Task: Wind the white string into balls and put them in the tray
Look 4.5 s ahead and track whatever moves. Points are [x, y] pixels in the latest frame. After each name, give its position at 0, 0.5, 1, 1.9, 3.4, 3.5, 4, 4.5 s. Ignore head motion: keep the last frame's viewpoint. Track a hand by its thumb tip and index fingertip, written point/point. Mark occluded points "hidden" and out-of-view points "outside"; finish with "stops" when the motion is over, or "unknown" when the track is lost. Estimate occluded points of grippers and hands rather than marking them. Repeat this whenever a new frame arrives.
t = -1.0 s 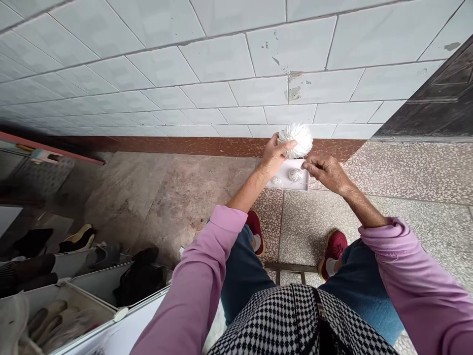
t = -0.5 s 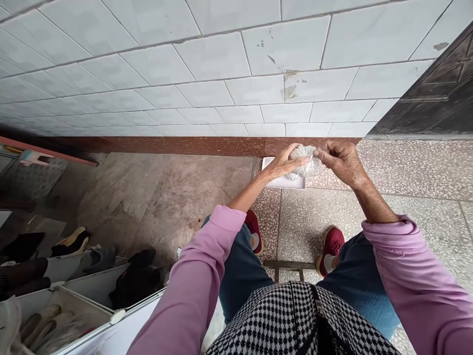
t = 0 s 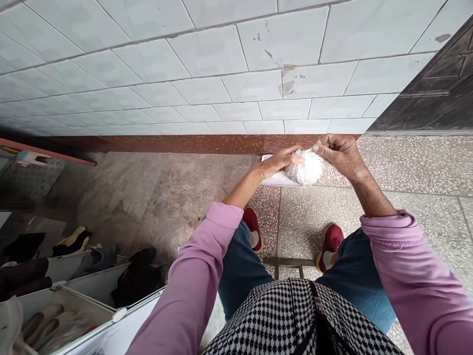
large white string ball: [305, 168] [297, 144] [281, 143] [250, 132] [266, 156] [267, 158] [264, 158] [260, 139]
left hand: [305, 160]/[310, 156] [294, 144]/[298, 136] [287, 153]/[278, 131] [228, 120]/[255, 118] [263, 148]/[269, 148] [266, 153]/[270, 148] [267, 159]/[266, 147] [252, 134]/[257, 131]
right hand: [310, 147]/[326, 154] [300, 156]/[309, 165] [283, 154]/[295, 164] [305, 141]/[320, 146] [281, 134]/[281, 130] [277, 141]/[273, 133] [277, 145]/[274, 147] [262, 161]/[273, 167]

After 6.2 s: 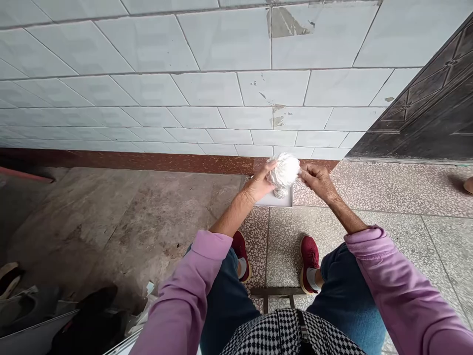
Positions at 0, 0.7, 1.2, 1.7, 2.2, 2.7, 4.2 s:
large white string ball: [285, 170] [280, 181] [289, 188] [273, 166] [280, 178] [285, 188] [288, 188]
left hand: [279, 161]/[288, 161] [288, 182]/[281, 171] [288, 189]/[293, 176] [274, 162]/[271, 156] [287, 185]/[281, 168] [285, 189]/[288, 175] [295, 191]/[294, 176]
right hand: [295, 169]/[304, 180] [291, 173]/[303, 184] [298, 166]/[308, 177] [281, 181]/[290, 190] [286, 178]/[303, 187] [294, 171]/[304, 176] [293, 178]/[308, 185]

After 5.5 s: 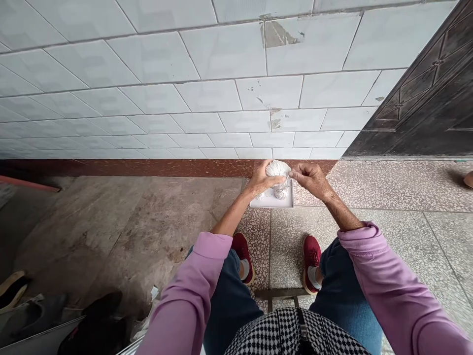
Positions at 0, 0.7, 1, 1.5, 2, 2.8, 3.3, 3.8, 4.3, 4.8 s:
large white string ball: [278, 175] [286, 183] [285, 172] [270, 161] [278, 175] [284, 180] [279, 182] [274, 170] [278, 165] [281, 160]
left hand: [285, 179]/[277, 164] [287, 181]/[289, 175] [278, 163]/[291, 161] [269, 155]/[268, 154] [286, 183]/[279, 165] [288, 191]/[285, 163] [279, 190]/[280, 167] [282, 173]/[274, 163] unknown
right hand: [285, 172]/[301, 180] [296, 165]/[304, 170] [291, 162]/[297, 171] [277, 180]/[282, 188] [284, 175]/[303, 182] [287, 177]/[286, 173] [281, 193]/[279, 178] [287, 181]/[291, 176] [293, 165]/[302, 174] [278, 182]/[279, 188]

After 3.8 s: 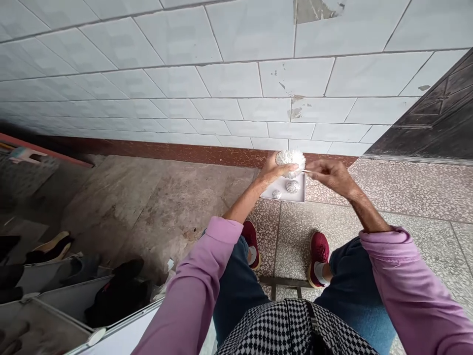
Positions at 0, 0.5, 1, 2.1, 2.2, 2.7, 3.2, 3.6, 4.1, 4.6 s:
large white string ball: [290, 163] [295, 158] [299, 153] [306, 179] [307, 177] [311, 158] [289, 155] [303, 166] [305, 166] [289, 152]
right hand: [304, 175]/[307, 171] [312, 159]/[320, 169] [293, 175]/[293, 182] [317, 152]/[323, 164] [317, 151]/[324, 164] [311, 157]/[317, 168] [302, 164]/[304, 176] [315, 153]/[319, 166] [313, 155]/[320, 165] [287, 173]/[290, 181]

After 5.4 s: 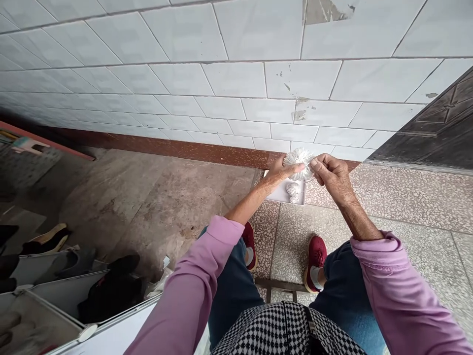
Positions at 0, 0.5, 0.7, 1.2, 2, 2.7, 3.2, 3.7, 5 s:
large white string ball: [299, 165] [303, 168] [302, 166] [299, 167] [321, 174] [298, 149] [301, 174] [314, 184] [305, 172]
left hand: [306, 165]/[300, 160] [305, 165]/[303, 163] [303, 164]/[299, 161] [306, 173]/[297, 157] [321, 165]/[322, 166] [307, 158]/[288, 142] [305, 177]/[302, 165] [308, 186]/[317, 173] [311, 177]/[308, 163]
right hand: [312, 159]/[319, 173] [316, 156]/[323, 166] [316, 156]/[324, 167] [314, 159]/[323, 166] [325, 158]/[329, 161] [290, 173]/[297, 184] [319, 168]/[324, 178] [318, 167]/[320, 173] [312, 155]/[319, 166]

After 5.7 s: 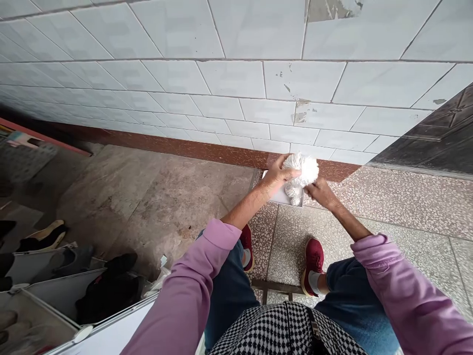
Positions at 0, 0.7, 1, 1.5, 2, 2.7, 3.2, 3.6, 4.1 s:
large white string ball: [302, 170] [296, 187] [302, 188] [289, 161] [291, 179] [299, 184] [282, 166] [291, 192] [292, 180]
left hand: [302, 172]/[297, 157] [299, 189]/[301, 179] [299, 186]/[309, 178] [289, 161]/[284, 154] [295, 184]/[291, 167] [294, 177]/[307, 174] [288, 173]/[278, 156] [296, 193]/[296, 183] [287, 182]/[298, 167]
right hand: [301, 184]/[306, 191] [307, 173]/[324, 185] [309, 169]/[317, 177] [287, 185]/[291, 192] [300, 174]/[319, 184] [303, 169]/[315, 181] [288, 183]/[294, 191] [293, 176]/[310, 184] [296, 169]/[307, 178]

